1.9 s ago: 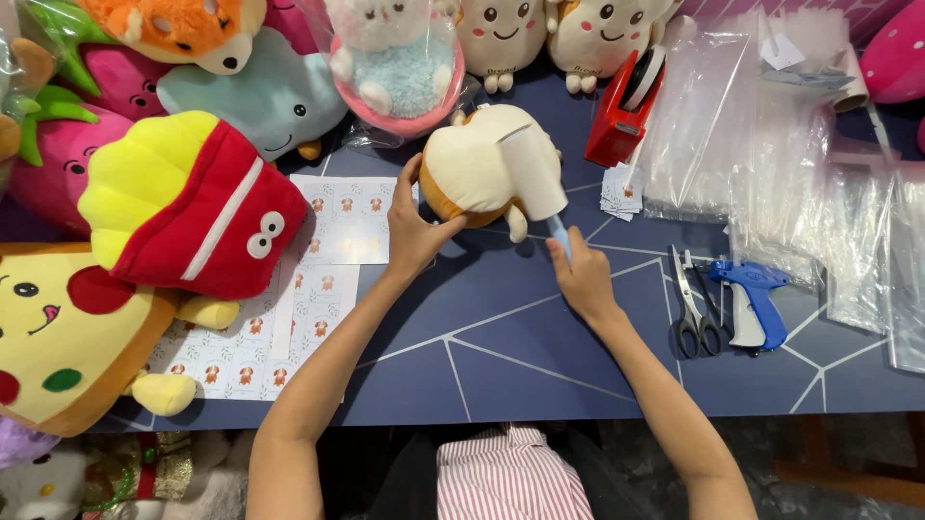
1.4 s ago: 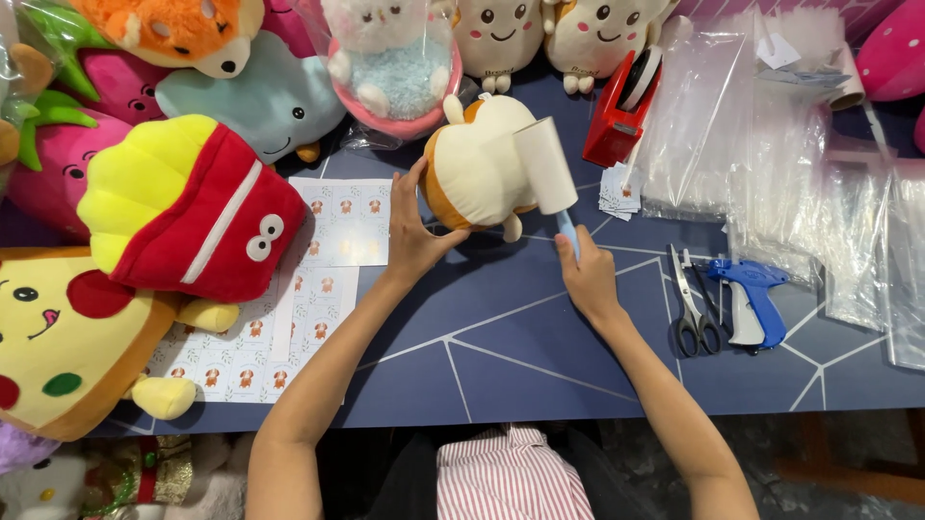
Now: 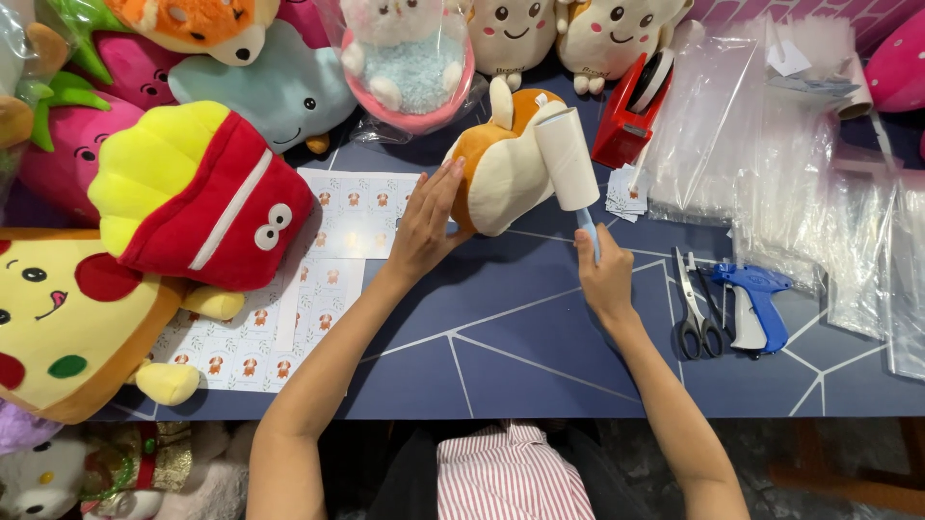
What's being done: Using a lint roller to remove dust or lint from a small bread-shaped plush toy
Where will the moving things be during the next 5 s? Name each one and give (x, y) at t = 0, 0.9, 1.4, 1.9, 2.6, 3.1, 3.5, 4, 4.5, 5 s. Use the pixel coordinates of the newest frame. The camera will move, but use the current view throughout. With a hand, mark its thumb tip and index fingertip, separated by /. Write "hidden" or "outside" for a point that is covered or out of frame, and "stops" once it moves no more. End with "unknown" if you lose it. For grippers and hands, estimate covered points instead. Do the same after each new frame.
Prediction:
bread-shaped plush toy: (504, 162) (508, 159) (512, 160) (522, 175) (492, 162) stops
lint roller with blue handle: (571, 169) (547, 182) (534, 192) (511, 208) (557, 172) (527, 187) (501, 209) (507, 202) (528, 189) (576, 165)
left hand: (480, 219)/(462, 170) (477, 218)/(466, 174) (477, 217)/(466, 175) (489, 231)/(450, 164) (468, 219)/(417, 149) (479, 217)/(411, 149) (480, 217)/(412, 148) (479, 219)/(413, 149) (479, 220)/(420, 152) (476, 224)/(421, 152)
right hand: (584, 227)/(581, 249) (569, 241)/(580, 260) (562, 243)/(575, 258) (545, 250)/(563, 263) (569, 232)/(581, 243) (550, 242)/(567, 251) (534, 256)/(552, 260) (535, 253)/(553, 257) (544, 247)/(563, 250) (577, 228)/(583, 245)

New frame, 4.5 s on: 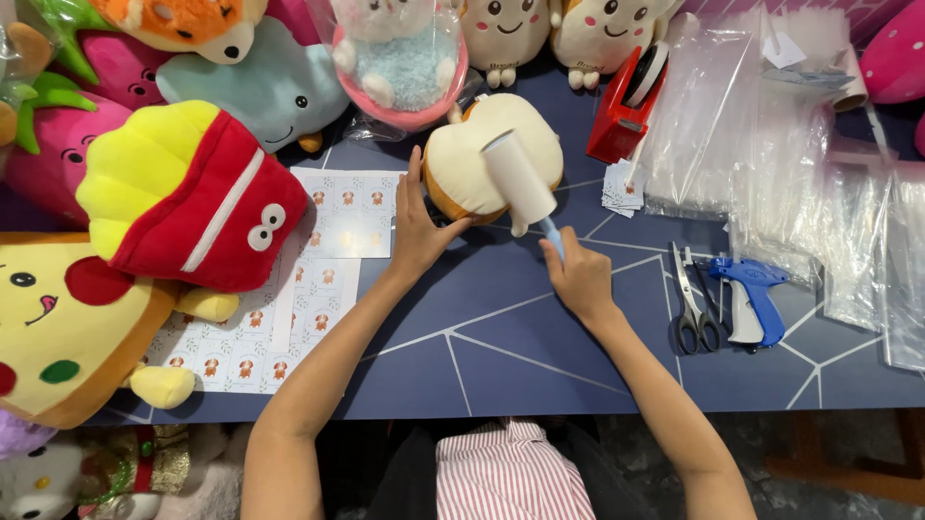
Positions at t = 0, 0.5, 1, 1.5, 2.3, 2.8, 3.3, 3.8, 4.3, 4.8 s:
lint roller with blue handle: (523, 185) (572, 160) (581, 157) (570, 160) (545, 178) (555, 174) (554, 176) (552, 178) (546, 174) (585, 154)
left hand: (475, 218)/(414, 149) (472, 222)/(415, 150) (468, 216)/(419, 145) (463, 211)/(428, 144) (463, 207)/(442, 154) (467, 210)/(450, 161) (470, 211)/(457, 167) (469, 211)/(458, 168) (473, 214)/(448, 160) (469, 215)/(435, 150)
right hand: (541, 244)/(560, 247) (573, 224)/(580, 241) (582, 220)/(586, 238) (576, 222)/(582, 237) (559, 237)/(571, 244) (565, 236)/(578, 242) (568, 233)/(580, 248) (572, 231)/(580, 250) (560, 231)/(570, 245) (585, 216)/(582, 239)

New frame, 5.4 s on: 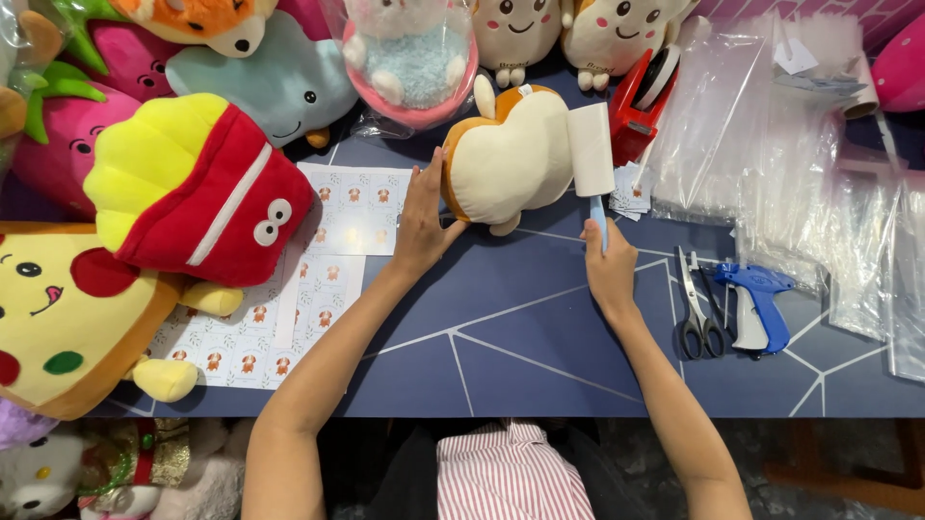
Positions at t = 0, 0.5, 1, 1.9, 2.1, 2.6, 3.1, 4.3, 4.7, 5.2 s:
lint roller with blue handle: (591, 159) (585, 156) (538, 180) (591, 154) (520, 191) (559, 166) (580, 157) (567, 164) (578, 157) (535, 179)
left hand: (470, 212)/(439, 151) (472, 210)/(433, 145) (477, 220)/(431, 143) (478, 218)/(428, 139) (478, 216)/(424, 138) (482, 218)/(428, 138) (477, 217)/(425, 138) (477, 217)/(425, 138) (475, 216)/(427, 138) (475, 214)/(432, 142)
right hand: (593, 218)/(586, 242) (585, 216)/(586, 237) (558, 236)/(573, 247) (594, 217)/(597, 235) (541, 248)/(558, 255) (564, 231)/(577, 239) (579, 222)/(587, 235) (570, 228)/(581, 237) (580, 221)/(588, 237) (552, 236)/(570, 243)

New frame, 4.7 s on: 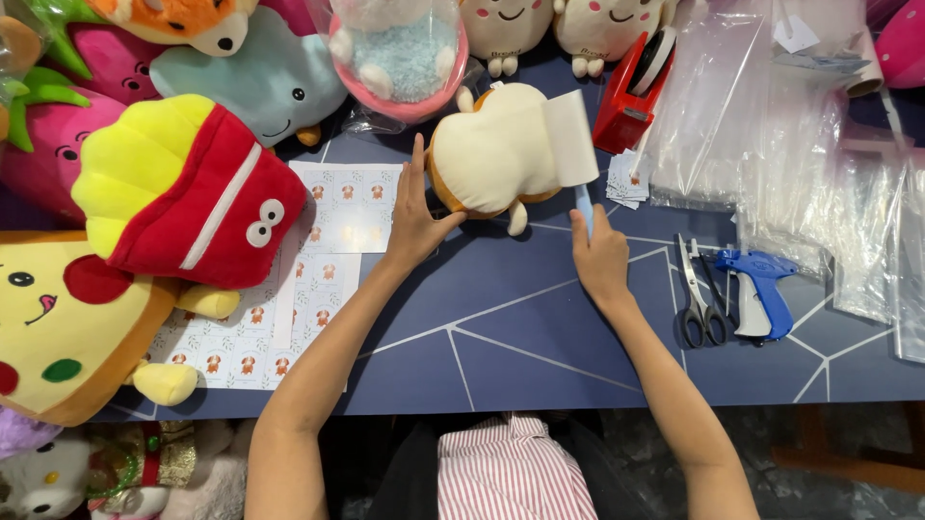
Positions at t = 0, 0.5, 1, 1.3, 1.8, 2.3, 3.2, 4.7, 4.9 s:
lint roller with blue handle: (572, 147) (530, 171) (525, 179) (545, 161) (519, 177) (510, 184) (533, 165) (597, 138) (557, 157)
right hand: (576, 212)/(585, 228) (548, 228)/(567, 235) (545, 238)/(562, 241) (560, 221)/(575, 233) (544, 233)/(562, 242) (536, 240)/(554, 246) (549, 226)/(568, 233) (593, 204)/(593, 222) (563, 222)/(575, 228)

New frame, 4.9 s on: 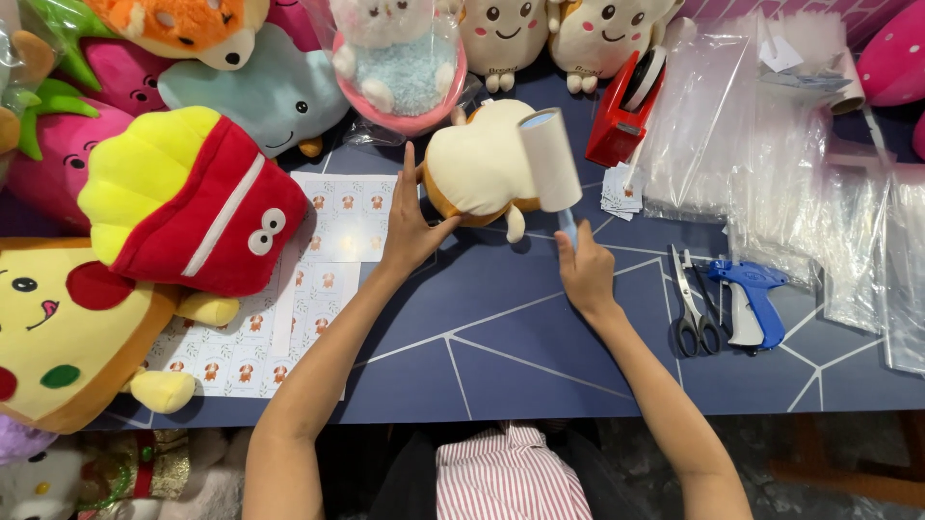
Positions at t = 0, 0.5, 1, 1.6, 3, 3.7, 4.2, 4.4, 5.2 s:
lint roller with blue handle: (554, 169) (590, 153) (569, 160) (528, 181) (504, 197) (506, 194) (551, 172) (500, 203) (564, 159)
left hand: (465, 214)/(405, 144) (460, 210)/(426, 155) (460, 209)/(437, 159) (459, 214)/(432, 158) (466, 220)/(417, 146) (466, 219)/(413, 144) (460, 211)/(416, 148) (458, 211)/(413, 147) (454, 214)/(410, 143)
right hand: (559, 232)/(571, 239) (591, 216)/(590, 235) (573, 226)/(585, 242) (547, 238)/(562, 247) (532, 245)/(549, 249) (535, 244)/(554, 248) (566, 232)/(573, 241) (530, 249)/(548, 251) (572, 220)/(582, 234)

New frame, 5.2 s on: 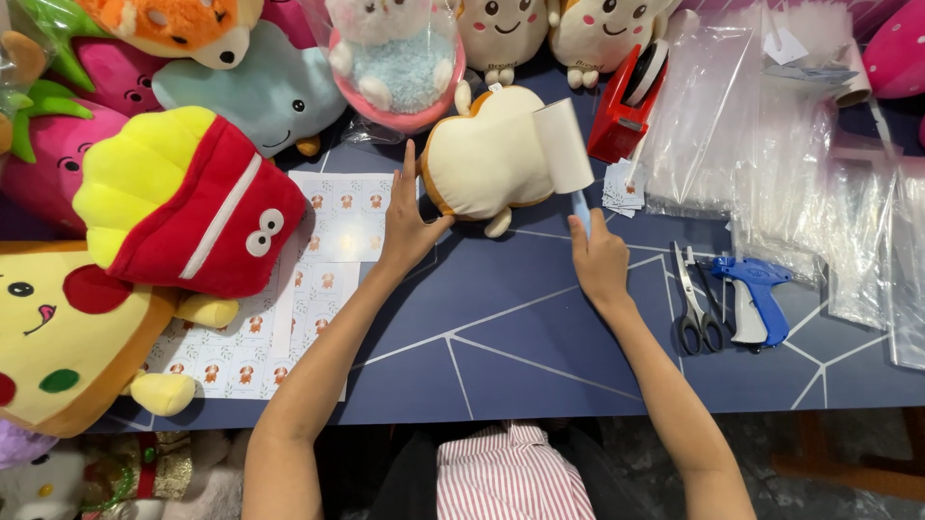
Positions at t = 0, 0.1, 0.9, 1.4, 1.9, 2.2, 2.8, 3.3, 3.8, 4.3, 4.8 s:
bread-shaped plush toy: (488, 153) (495, 154) (505, 160) (505, 160) (507, 160) (501, 158) (494, 156) (497, 160) stops
lint roller with blue handle: (565, 156) (592, 147) (599, 148) (595, 146) (515, 192) (597, 155) (580, 149) (535, 171) (514, 191) (577, 154) (592, 148)
left hand: (454, 213)/(408, 141) (459, 213)/(413, 142) (457, 214)/(432, 152) (452, 213)/(440, 161) (456, 214)/(437, 163) (456, 211)/(432, 159) (456, 212)/(410, 147) (462, 217)/(419, 149) stops
right hand: (573, 217)/(584, 231) (597, 207)/(596, 226) (595, 216)/(588, 232) (591, 214)/(589, 230) (541, 244)/(558, 253) (591, 225)/(589, 238) (580, 213)/(583, 231) (552, 230)/(571, 243) (540, 242)/(558, 248) (583, 216)/(601, 228) (595, 210)/(591, 227)

